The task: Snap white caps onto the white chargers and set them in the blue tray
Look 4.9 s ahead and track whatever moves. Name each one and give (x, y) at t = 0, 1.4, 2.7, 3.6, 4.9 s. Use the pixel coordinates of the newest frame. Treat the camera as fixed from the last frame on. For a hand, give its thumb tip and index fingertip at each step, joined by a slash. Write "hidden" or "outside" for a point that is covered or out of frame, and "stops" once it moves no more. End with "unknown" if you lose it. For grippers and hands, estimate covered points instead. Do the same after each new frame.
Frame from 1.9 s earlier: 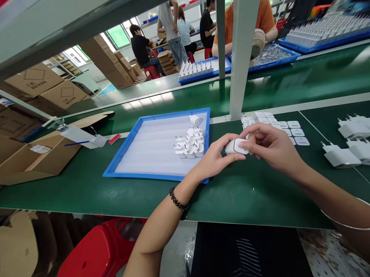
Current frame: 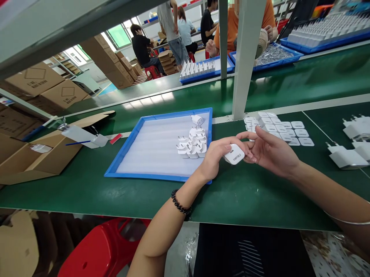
white charger: (234, 153) (238, 151) (237, 153) (174, 126) (187, 128)
white charger cap: (234, 155) (240, 151) (239, 153) (178, 126) hidden
left hand: (237, 146)/(248, 156) (250, 160)/(252, 150) (246, 150)/(244, 153) (182, 126)/(175, 121) (196, 122)/(196, 127)
right hand: (255, 123)/(239, 141) (247, 128)/(238, 140) (244, 132)/(237, 142) (242, 135)/(232, 148) (232, 146)/(229, 154)

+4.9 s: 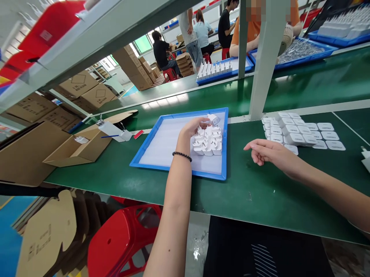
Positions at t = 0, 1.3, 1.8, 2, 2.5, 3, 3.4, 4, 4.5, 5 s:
clear film sheet of white caps: (324, 136) (324, 136) (324, 136) (324, 136) (324, 136) (324, 136) (324, 136) (325, 134) (318, 96) (259, 145)
left hand: (212, 120)/(212, 125) (201, 118)/(206, 127) (204, 118)/(209, 126) (204, 119)/(209, 125) (189, 113)/(193, 116) (259, 158)/(255, 158) (253, 157)/(252, 156) (252, 158)/(251, 155) (253, 148)/(253, 141) (247, 135)/(253, 124)
right hand: (248, 144)/(244, 152) (244, 149)/(243, 155) (243, 150)/(243, 155) (243, 150)/(243, 155) (247, 152)/(247, 157) (284, 120)/(287, 115) (283, 123)/(288, 120) (307, 129)/(327, 117) (319, 99)/(316, 98) (250, 143)/(254, 149)

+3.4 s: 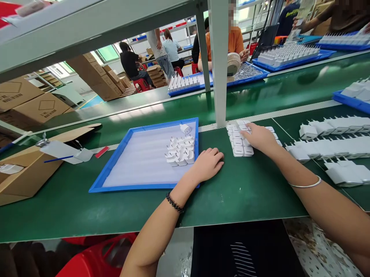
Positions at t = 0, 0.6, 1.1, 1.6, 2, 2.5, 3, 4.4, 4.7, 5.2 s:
clear film sheet of white caps: (274, 136) (270, 137) (256, 111) (218, 152) (222, 157) (224, 152) (227, 154) (222, 148) (220, 155) (224, 156)
white charger cap: hidden hidden hidden hidden hidden (205, 141) (220, 160) stops
white charger cap: hidden hidden hidden hidden hidden hidden hidden (213, 155) (214, 174) (214, 174)
left hand: (222, 162)/(222, 162) (222, 164)/(222, 161) (222, 155)/(221, 149) (214, 144)/(217, 134) (224, 149)/(224, 140) (203, 135)/(210, 146) (219, 147)/(220, 136) (209, 140)/(208, 139) (212, 142)/(216, 141) (211, 141)/(219, 140)
right hand: (242, 131)/(246, 127) (260, 134)/(270, 123) (260, 112)/(259, 111) (216, 151)/(221, 156) (215, 156)/(226, 159) (223, 153)/(222, 152) (224, 150)/(228, 152) (223, 146)/(220, 142) (221, 151)/(216, 147) (221, 152)/(218, 151)

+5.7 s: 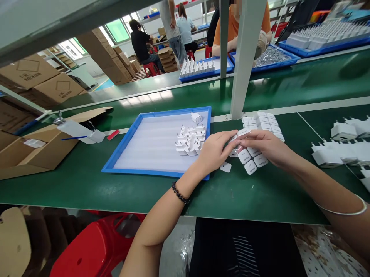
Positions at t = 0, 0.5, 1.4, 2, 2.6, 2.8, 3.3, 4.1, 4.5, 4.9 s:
clear film sheet of white caps: (249, 152) (247, 152) (241, 156) (245, 155) (242, 140) (244, 140) (241, 139) (242, 137) (256, 125) (249, 132)
left hand: (238, 141)/(238, 133) (229, 133)/(234, 133) (234, 131)/(231, 139) (197, 113)/(201, 120) (237, 142)/(228, 148) (247, 147)/(237, 152) (247, 148)/(238, 161) (249, 150)/(249, 157) (245, 145)/(244, 156) (249, 149)/(248, 157)
right hand: (237, 141)/(234, 142) (235, 145)/(233, 145) (233, 152)/(225, 154) (235, 152)/(226, 152) (242, 128)/(243, 137) (242, 131)/(245, 138) (237, 141)/(240, 146) (235, 139)/(239, 144) (247, 126)/(253, 128) (240, 131)/(243, 135)

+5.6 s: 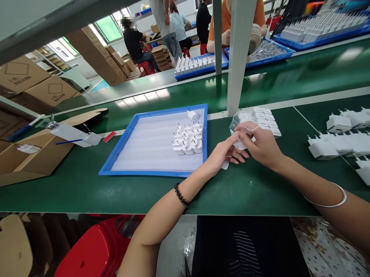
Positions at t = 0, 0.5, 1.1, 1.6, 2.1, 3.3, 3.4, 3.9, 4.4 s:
clear film sheet of white caps: (243, 129) (250, 126) (246, 130) (266, 112) (244, 133) (264, 119) (256, 123) (249, 130) (267, 117)
white charger cap: (240, 145) (239, 165) stops
white charger cap: hidden hidden (238, 129) (235, 142) hidden (233, 150) stops
white charger cap: hidden hidden hidden (254, 116) (236, 138) (241, 141) stops
white charger cap: hidden hidden hidden hidden hidden (245, 129) (240, 134) (237, 138) (232, 138)
left hand: (239, 133)/(247, 151) (249, 147)/(245, 152) (247, 143)/(245, 153) (236, 144)/(231, 156) (242, 143)/(231, 148) (239, 138)/(221, 151) (241, 138)/(225, 151) (239, 140)/(236, 155) (231, 139)/(220, 152)
right hand: (236, 134)/(237, 135) (247, 117)/(251, 120) (242, 121)/(248, 126) (269, 106)/(272, 108) (238, 130)/(239, 134) (257, 110)/(261, 113) (252, 114)/(256, 117) (249, 120)/(252, 121) (260, 111)/(265, 110)

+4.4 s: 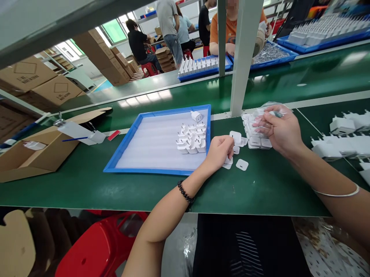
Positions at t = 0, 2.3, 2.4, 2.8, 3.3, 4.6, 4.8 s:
white charger cap: (235, 138) hidden hidden hidden hidden (247, 131) (246, 126)
white charger: (321, 149) (321, 149) (321, 149) (319, 147) (263, 154) (230, 128) (234, 132)
left hand: (234, 139)/(224, 151) (233, 133)/(233, 129) (235, 134)/(235, 130) (236, 139)/(239, 136) (252, 160)/(258, 142) (233, 129)/(237, 121) (235, 132)/(240, 127)

